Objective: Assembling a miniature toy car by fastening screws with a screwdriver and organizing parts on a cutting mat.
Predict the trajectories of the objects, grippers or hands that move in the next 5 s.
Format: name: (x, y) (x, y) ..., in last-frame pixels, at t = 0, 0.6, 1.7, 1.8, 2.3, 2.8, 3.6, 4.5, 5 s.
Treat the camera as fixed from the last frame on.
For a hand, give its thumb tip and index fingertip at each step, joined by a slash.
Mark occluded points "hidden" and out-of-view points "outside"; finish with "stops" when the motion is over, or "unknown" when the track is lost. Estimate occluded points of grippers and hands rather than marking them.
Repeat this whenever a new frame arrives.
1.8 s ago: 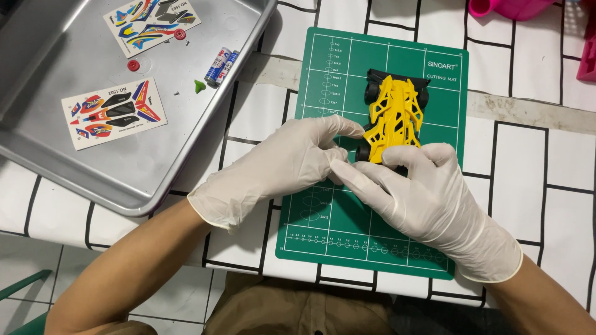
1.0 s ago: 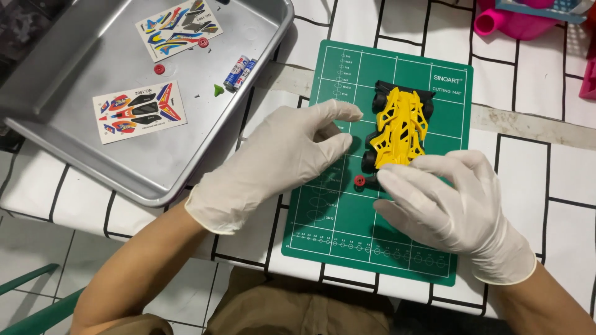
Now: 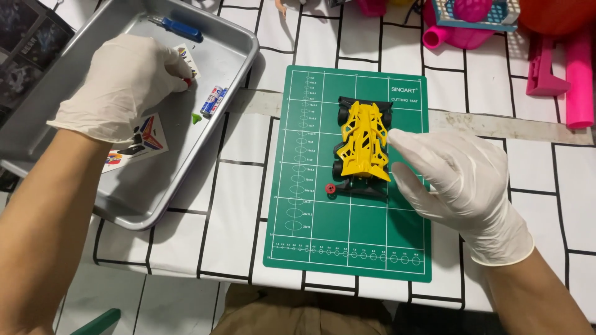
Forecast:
small red roller: (188, 81) (317, 130) (380, 176) (386, 182) (401, 192) (390, 187) (389, 187) (386, 191) (386, 191)
small red roller: (144, 105) (144, 105) (144, 105) (144, 105) (144, 105) (144, 105) (144, 105) (144, 105) (201, 114)
left hand: (177, 84)/(189, 82) (310, 131)/(319, 119) (371, 179)/(383, 145) (367, 198)/(384, 147) (354, 200)/(383, 147) (355, 199)/(383, 140) (354, 196)/(383, 141) (265, 118)/(275, 95) (144, 112)/(149, 98)
right hand: (401, 152)/(394, 136) (388, 158)/(392, 142) (380, 172)/(373, 154) (384, 183)/(384, 168) (408, 200)/(410, 190) (397, 198)/(400, 179) (391, 196)/(402, 177) (394, 163)/(415, 155) (393, 161)/(403, 154)

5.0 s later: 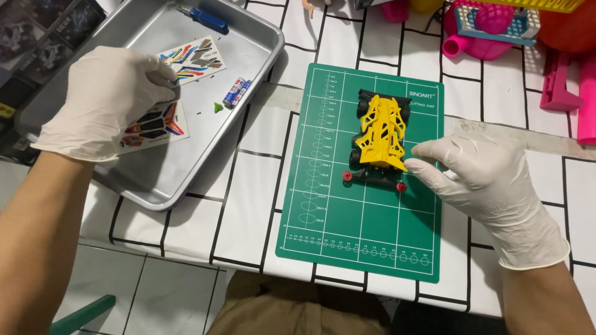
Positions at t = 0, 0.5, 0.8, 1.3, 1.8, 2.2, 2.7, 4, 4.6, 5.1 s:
small red roller: (229, 99) (301, 113) (389, 147) (399, 150) (428, 125) (415, 97) (410, 103) (406, 111) stops
blue, yellow and black sticker sheet: (189, 62) (189, 62) (189, 62) (189, 62) (189, 62) (189, 62) (189, 62) (189, 62) (168, 52) (108, 58)
yellow and black toy car: (381, 136) (381, 136) (381, 136) (381, 136) (382, 134) (383, 140) (381, 142) (379, 149) stops
left hand: (165, 95)/(170, 82) (296, 114)/(305, 87) (381, 144)/(396, 105) (392, 147)/(402, 109) (390, 145)/(398, 110) (394, 167)/(389, 130) (394, 175)/(388, 133) (234, 106)/(242, 109) (160, 60)/(156, 34) (115, 28)/(95, 15)
right hand: (408, 158)/(418, 153) (402, 152)/(409, 132) (394, 156)/(411, 137) (394, 144)/(410, 125) (427, 124)/(450, 93) (416, 103)/(437, 57) (409, 110)/(428, 65) (438, 102)/(443, 73) (435, 105)/(434, 82) (433, 107)/(429, 89)

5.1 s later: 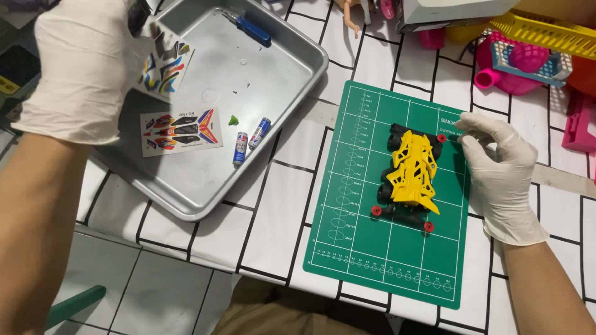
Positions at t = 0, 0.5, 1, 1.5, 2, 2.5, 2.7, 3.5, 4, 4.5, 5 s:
blue-handled screwdriver: (247, 27) (247, 27) (247, 27) (247, 27) (247, 27) (247, 27) (247, 27) (243, 46) (412, 165) (441, 172) (468, 151)
blue, yellow and black sticker sheet: (160, 61) (183, 63) stops
red and black sticker sheet: (181, 131) (183, 131) (169, 108) (174, 85) (157, 90) stops
left hand: (160, 29)/(143, 14) (193, 156)/(202, 115) (171, 118)/(179, 85) (205, 100)/(189, 56) (238, 149)/(254, 117) (226, 126)/(235, 125) (224, 122)/(232, 129) (241, 52)/(239, 46) (386, 164)/(410, 155) (405, 155)/(413, 119) (249, 57)/(248, 50)
right hand: (464, 137)/(463, 119) (461, 140)/(457, 124) (463, 141)/(458, 128) (459, 141)/(456, 129) (456, 142)/(451, 131) (455, 142)/(449, 132) (456, 142)/(450, 133) (461, 140)/(457, 131) (438, 182)/(467, 141) (434, 175)/(444, 157) (464, 155)/(470, 138)

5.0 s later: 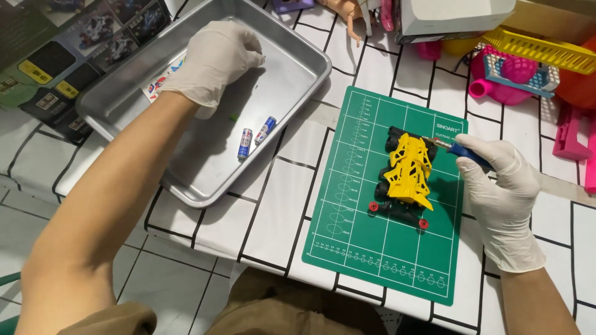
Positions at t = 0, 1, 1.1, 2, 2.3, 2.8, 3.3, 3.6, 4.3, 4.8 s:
blue-handled screwdriver: (463, 153) (500, 148) (496, 153) (472, 177) (468, 178) (466, 178) (465, 178) (464, 180) (471, 180) (431, 197)
tiny dark screw: hidden hidden hidden (417, 171) (417, 172) (415, 171) (414, 170) (415, 170) (417, 171) (385, 200)
left hand: (260, 62)/(260, 55) (412, 158)/(419, 155) (413, 156)/(420, 152) (408, 165)/(411, 162) (408, 166)/(412, 165) (410, 169)/(409, 166) (409, 169)/(409, 165) (410, 169)/(410, 164) (402, 163)/(414, 155) (383, 176)/(368, 185)
right hand: (460, 156)/(465, 140) (488, 148)/(504, 136) (485, 153)/(509, 138) (466, 186)/(489, 162) (461, 187)/(485, 163) (454, 191)/(499, 158) (453, 188)/(504, 154) (456, 191)/(497, 159) (468, 191)/(511, 159) (428, 206)/(447, 177)

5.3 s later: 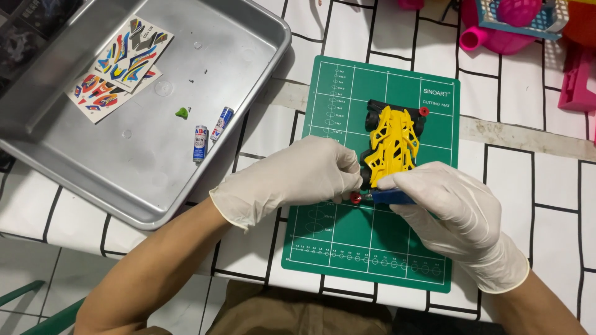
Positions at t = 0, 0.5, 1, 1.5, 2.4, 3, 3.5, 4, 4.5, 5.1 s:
blue-handled screwdriver: (387, 196) (382, 197) (378, 198) (375, 197) (381, 198) (371, 199) stops
left hand: (357, 179)/(349, 198) (360, 181)/(353, 196) (346, 199)/(359, 203) (348, 202)/(356, 203) stops
right hand: (392, 199)/(394, 176) (386, 197)/(388, 178) (381, 198)/(383, 181) (388, 194)/(376, 177) (378, 203)/(382, 180) (383, 200)/(376, 184) (380, 200)/(379, 183) (377, 200)/(372, 183) (377, 211)/(375, 189) (377, 209)/(373, 189)

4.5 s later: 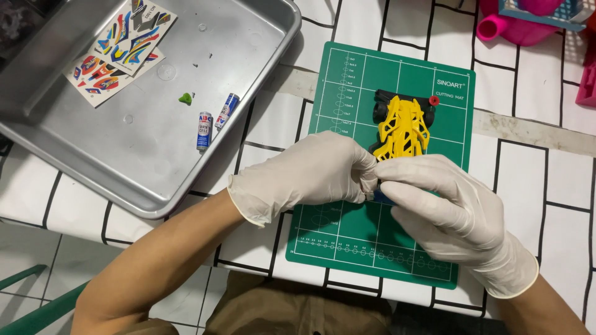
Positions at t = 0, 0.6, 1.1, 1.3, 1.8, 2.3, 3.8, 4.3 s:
blue-handled screwdriver: (381, 195) (381, 197) (383, 196) (382, 199) (383, 197) (394, 193) (487, 169) (496, 166)
left hand: (360, 201)/(368, 199) (357, 199)/(363, 200) (358, 201)/(366, 200) (360, 201)/(368, 199) (359, 198)/(368, 200) (359, 201)/(368, 199) (208, 56)/(207, 41) (196, 47)/(209, 45)
right hand: (388, 205)/(387, 183) (387, 204)/(385, 182) (385, 199)/(389, 182) (383, 203)/(387, 188) (389, 193)/(391, 179) (390, 197)/(404, 169) (490, 175)/(541, 138) (497, 171)/(536, 134)

